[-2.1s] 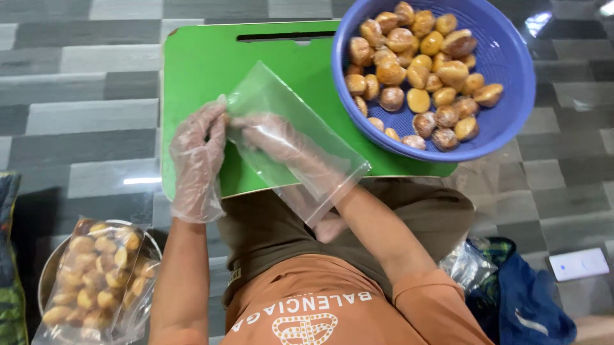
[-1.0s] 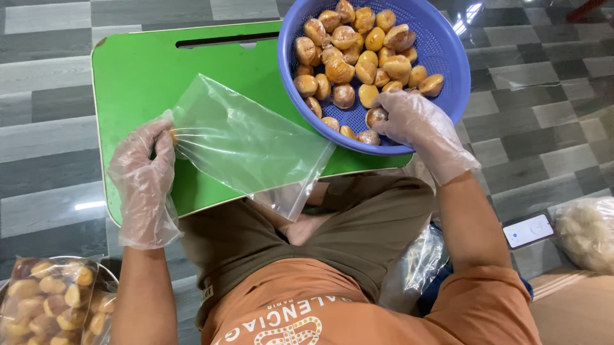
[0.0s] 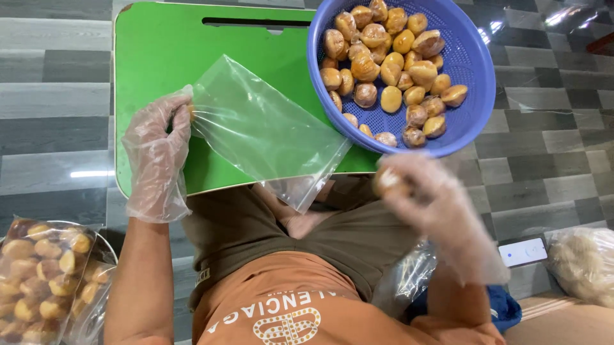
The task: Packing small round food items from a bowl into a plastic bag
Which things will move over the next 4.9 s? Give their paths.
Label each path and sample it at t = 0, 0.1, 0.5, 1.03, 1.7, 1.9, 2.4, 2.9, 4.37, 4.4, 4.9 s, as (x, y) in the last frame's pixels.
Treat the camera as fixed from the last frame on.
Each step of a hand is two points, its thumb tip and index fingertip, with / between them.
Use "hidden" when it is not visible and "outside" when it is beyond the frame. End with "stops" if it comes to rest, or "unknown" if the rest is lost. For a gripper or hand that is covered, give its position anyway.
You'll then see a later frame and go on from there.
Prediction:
clear plastic zip bag: (269, 132) (269, 135) (264, 133) (267, 129) (268, 132) (267, 132) (268, 136) (271, 134) (275, 138) stops
round golden-brown food piece: (190, 113) (190, 116) (188, 117) (190, 113) (191, 112) (192, 111) (191, 112) (196, 107) (201, 110) stops
round golden-brown food piece: (389, 182) (358, 200) (292, 165) (217, 107) (206, 95) (205, 95) (205, 95) (207, 93) (212, 97) (212, 96) (217, 94)
left hand: (186, 112)/(189, 101) (185, 114)/(189, 103) (185, 113)/(187, 103) (186, 110)/(187, 100) (185, 114)/(185, 99) (186, 115)/(186, 98) (186, 114)/(188, 100) (200, 116)/(191, 80) (197, 119)/(197, 94) (198, 119)/(200, 96) (202, 120)/(205, 100)
right hand: (383, 192)/(380, 163) (356, 210)/(349, 184) (280, 173)/(280, 166) (207, 126)/(212, 92) (208, 108)/(207, 93) (207, 107)/(207, 94) (209, 101)/(212, 99) (204, 101)/(209, 97) (216, 102)/(206, 98) (218, 104)/(212, 97) (226, 102)/(222, 105)

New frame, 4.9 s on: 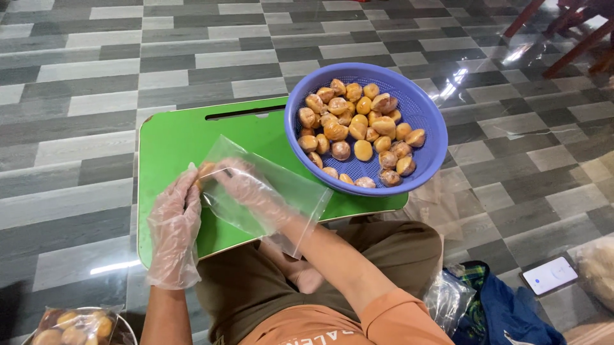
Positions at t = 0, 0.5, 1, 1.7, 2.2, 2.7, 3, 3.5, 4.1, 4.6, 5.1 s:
round golden-brown food piece: (199, 182) (194, 184) (195, 184) (193, 181) (193, 185) (193, 184) (192, 182) (190, 187) (182, 187) (181, 190) (196, 181)
left hand: (197, 192)/(197, 176) (191, 194)/(189, 175) (193, 193)/(190, 176) (191, 193)/(189, 175) (192, 191)/(192, 176) (193, 188)/(194, 173) (193, 190)/(194, 174) (188, 190)/(191, 174) (182, 192)/(183, 176) (181, 193)/(184, 176) (191, 192)/(196, 176)
right hand: (213, 174)/(212, 177) (206, 175)/(203, 177) (207, 173)/(203, 174) (204, 173)/(198, 174) (211, 170)/(214, 169) stops

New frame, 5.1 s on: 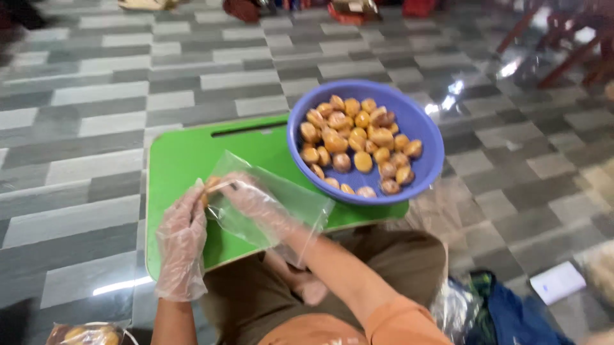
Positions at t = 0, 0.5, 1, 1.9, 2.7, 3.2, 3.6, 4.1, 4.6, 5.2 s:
clear plastic zip bag: (267, 205) (262, 210) (262, 211) (257, 211) (253, 212) (264, 211) stops
round golden-brown food piece: (204, 196) (202, 203) (202, 201) (193, 207) (188, 208) (194, 209) stops
round golden-brown food piece: (213, 184) (214, 189) (210, 191) stops
round golden-yellow food piece: (381, 137) (381, 137) (381, 137) (372, 140) (306, 240) (233, 194) (229, 185) (227, 180) (224, 176) (221, 178)
left hand: (200, 207)/(205, 192) (197, 210)/(199, 195) (202, 210)/(204, 192) (190, 213)/(189, 201) (194, 213)/(187, 197) (200, 216)/(196, 198) stops
right hand: (221, 193)/(217, 187) (213, 192)/(207, 194) (211, 197)/(206, 193) (375, 149)/(363, 132) (298, 254)/(296, 240) (223, 205)/(228, 187) (227, 193)/(226, 188) (234, 195)/(234, 187) (230, 192)/(236, 190) (219, 202)/(211, 192)

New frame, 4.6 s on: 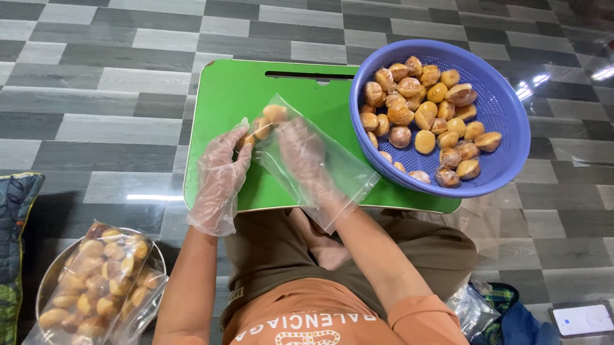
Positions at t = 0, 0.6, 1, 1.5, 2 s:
right hand: (278, 132)/(284, 132) (268, 139)/(262, 127) (267, 146)/(257, 134) stops

